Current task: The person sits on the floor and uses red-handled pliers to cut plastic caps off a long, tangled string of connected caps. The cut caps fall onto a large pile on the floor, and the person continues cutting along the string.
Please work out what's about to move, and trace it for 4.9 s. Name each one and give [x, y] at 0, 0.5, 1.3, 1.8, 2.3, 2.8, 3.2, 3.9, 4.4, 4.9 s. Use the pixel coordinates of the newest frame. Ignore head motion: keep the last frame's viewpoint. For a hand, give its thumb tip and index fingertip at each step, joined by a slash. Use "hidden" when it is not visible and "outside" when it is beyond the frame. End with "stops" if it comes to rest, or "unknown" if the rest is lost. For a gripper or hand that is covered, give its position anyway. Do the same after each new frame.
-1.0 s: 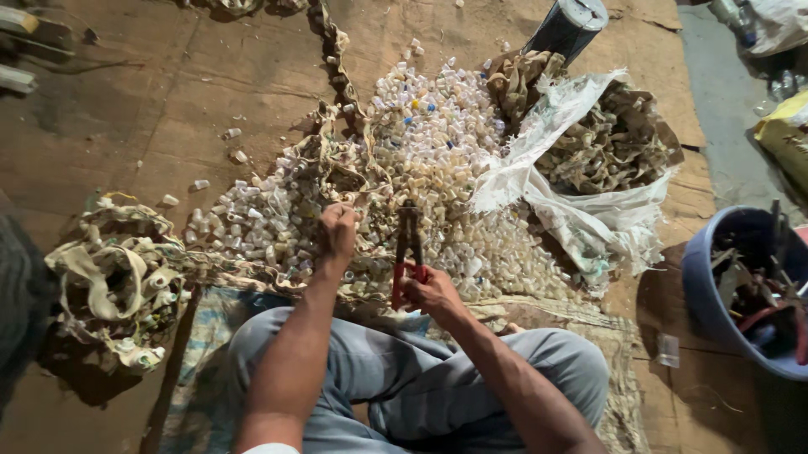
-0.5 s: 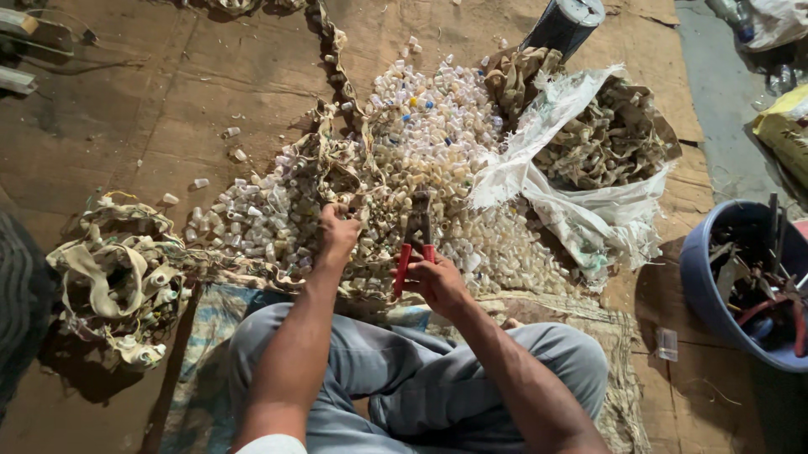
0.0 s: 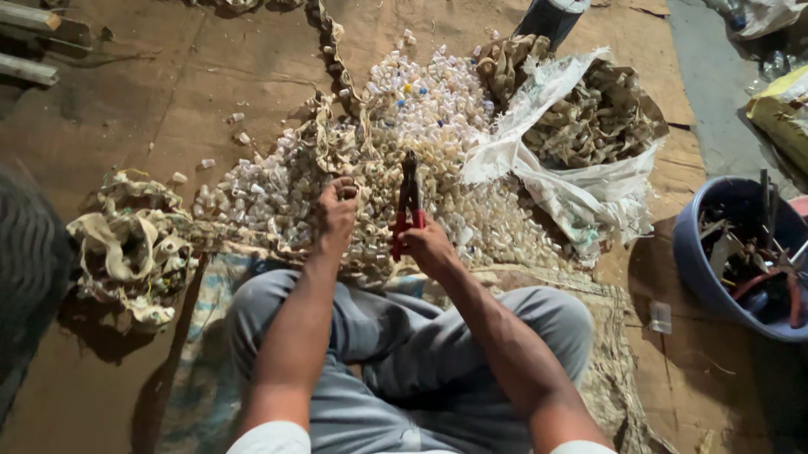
red-handled pliers: [409, 204] [418, 193] [403, 208] [396, 178] [405, 184] [408, 206] [412, 197] [384, 221] stops
left hand: [357, 201]/[353, 184] [358, 209]/[357, 193] [363, 200]/[360, 183] [367, 204]/[365, 187] [373, 208]/[375, 196] [367, 201]/[365, 194] [360, 192]/[359, 184] [359, 191]/[359, 182] [352, 197]/[357, 189] [353, 199]/[359, 188]
right hand: [403, 236]/[400, 216] [410, 227]/[408, 208] [401, 238]/[395, 229] [381, 201]/[390, 197] [391, 202]/[398, 198] [401, 221]/[404, 223] [406, 227]/[405, 206] [400, 258]/[389, 223] [401, 257]/[390, 222] [384, 246]/[395, 261]

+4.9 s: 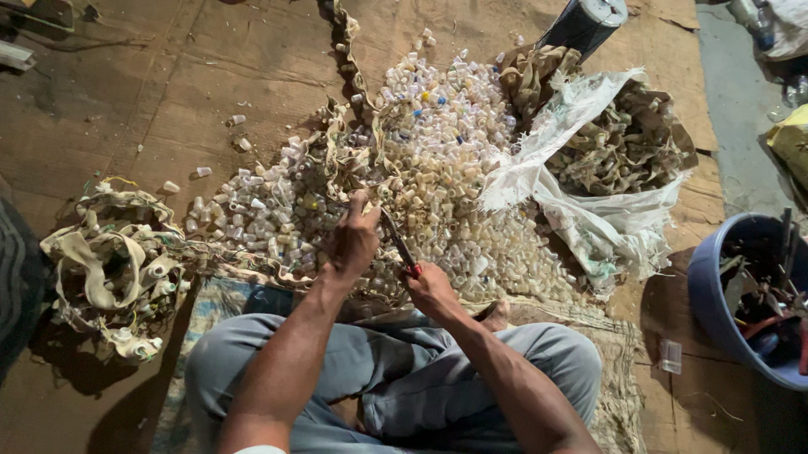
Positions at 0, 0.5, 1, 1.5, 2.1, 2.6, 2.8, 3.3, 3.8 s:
red-handled pliers: [401, 243] [405, 252] [416, 242] [421, 240] [430, 223] [507, 73] [528, 44] [464, 232] [419, 247]
tangled beige string of caps: [352, 168] [352, 167] [351, 172] [353, 173] [365, 190] [376, 161] [361, 139] [363, 154] [361, 161]
left hand: [370, 221]/[378, 210] [370, 215]/[371, 209] [360, 223]/[350, 212] [371, 219]/[364, 219] [373, 246]/[372, 242] [371, 238]/[373, 233] [380, 229]/[373, 229] [384, 224]/[378, 208] [365, 215]/[368, 202]
right hand: [400, 272]/[411, 287] [401, 264]/[405, 278] [410, 255]/[416, 268] [416, 256]/[403, 252] [421, 248]/[420, 243] [487, 91]/[482, 73] [486, 73]/[487, 64] [442, 258]/[437, 239] [434, 285]/[421, 251]

